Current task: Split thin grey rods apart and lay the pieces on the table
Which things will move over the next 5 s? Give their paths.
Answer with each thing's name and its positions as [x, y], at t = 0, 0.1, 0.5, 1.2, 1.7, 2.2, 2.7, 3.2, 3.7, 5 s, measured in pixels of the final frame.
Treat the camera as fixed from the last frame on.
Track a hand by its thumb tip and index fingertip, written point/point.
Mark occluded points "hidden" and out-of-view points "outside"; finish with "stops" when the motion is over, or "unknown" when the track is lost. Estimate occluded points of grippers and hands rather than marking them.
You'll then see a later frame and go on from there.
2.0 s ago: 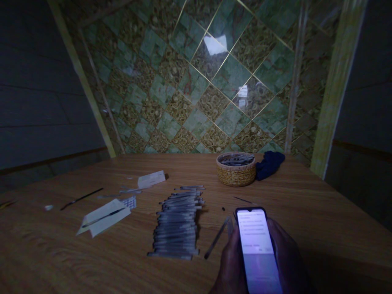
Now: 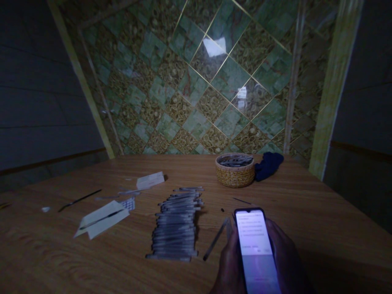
right hand: [268, 220]/[258, 221] [269, 220]/[257, 222] [268, 220]/[257, 221] [269, 219]/[257, 222] [261, 221]/[254, 219] [259, 223]/[253, 220] [252, 228]/[253, 219] [251, 229]/[254, 220] [254, 227]/[254, 218] [266, 218]/[254, 220]

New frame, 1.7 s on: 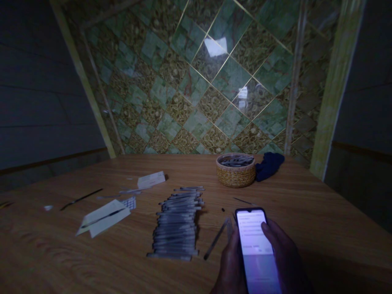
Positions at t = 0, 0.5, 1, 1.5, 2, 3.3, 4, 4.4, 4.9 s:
right hand: [262, 221]/[255, 219] [259, 223]/[254, 220] [252, 227]/[254, 218] [252, 229]/[255, 219] [254, 227]/[255, 217] [267, 218]/[254, 220] stops

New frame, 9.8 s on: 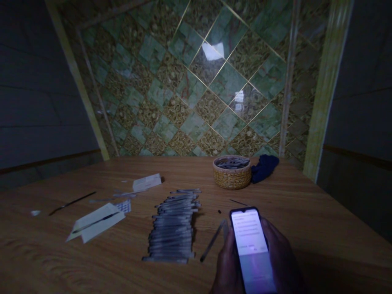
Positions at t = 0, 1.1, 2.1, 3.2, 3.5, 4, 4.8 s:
left hand: [234, 224]/[253, 221] [235, 225]/[254, 223] [236, 226]/[255, 226] [236, 226]/[254, 225] [236, 228]/[253, 226] [237, 230]/[255, 228] [236, 232]/[256, 230]
right hand: [262, 218]/[252, 223] [262, 220]/[252, 223] [260, 221]/[251, 223] [256, 222]/[251, 220] [252, 226]/[250, 220] [248, 230]/[251, 220] [247, 232]/[251, 221]

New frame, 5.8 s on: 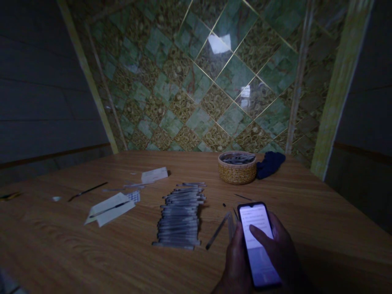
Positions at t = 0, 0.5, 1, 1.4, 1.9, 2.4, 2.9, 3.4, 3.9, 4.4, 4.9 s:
right hand: [252, 223]/[256, 213] [253, 221]/[255, 212] [260, 214]/[255, 211] [264, 213]/[254, 213] [257, 219]/[255, 212] [257, 219]/[255, 212] [251, 223]/[256, 213] [251, 221]/[255, 214] [263, 213]/[256, 214] [267, 212]/[257, 220] [268, 212]/[256, 219]

